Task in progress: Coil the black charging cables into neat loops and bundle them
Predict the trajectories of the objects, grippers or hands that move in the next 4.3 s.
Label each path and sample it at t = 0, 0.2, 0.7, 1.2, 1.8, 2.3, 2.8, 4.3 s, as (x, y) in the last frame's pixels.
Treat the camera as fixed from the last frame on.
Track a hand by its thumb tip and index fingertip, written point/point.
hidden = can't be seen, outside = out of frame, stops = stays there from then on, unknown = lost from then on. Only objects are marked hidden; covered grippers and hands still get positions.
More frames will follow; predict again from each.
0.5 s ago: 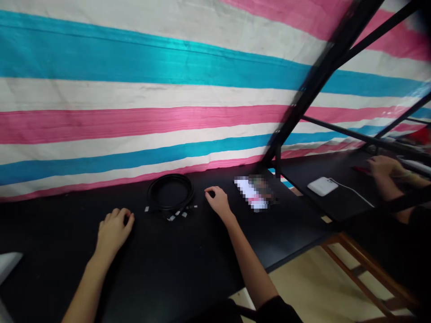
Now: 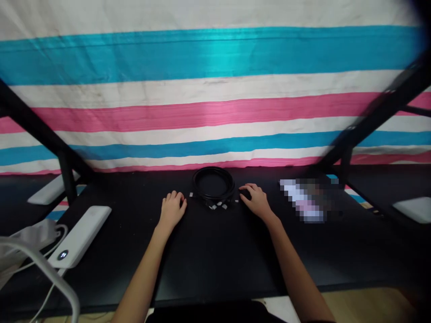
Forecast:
right hand: (242, 194)/(240, 189) (241, 194)/(239, 189) (242, 194)/(239, 189) (241, 194)/(240, 189) (241, 194)/(239, 189) (241, 195)/(239, 189) (241, 195)/(239, 189) (330, 209)/(335, 197)

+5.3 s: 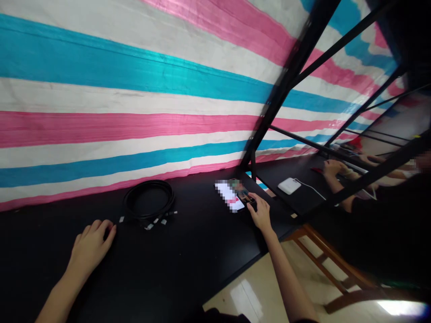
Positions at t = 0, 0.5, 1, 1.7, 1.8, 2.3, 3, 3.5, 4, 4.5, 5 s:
left hand: (115, 227)/(112, 232) (115, 227)/(112, 232) (114, 228)/(111, 233) (115, 228)/(111, 233) (116, 228)/(111, 233) (115, 228)/(111, 233) (114, 230)/(109, 235) (115, 236)/(109, 236) (112, 231)/(109, 235) (109, 233)/(104, 235) (106, 235)/(102, 234)
right hand: (248, 203)/(248, 195) (247, 201)/(249, 191) (240, 203)/(241, 189) (243, 201)/(245, 187) (243, 201)/(245, 188) (243, 202)/(243, 191) stops

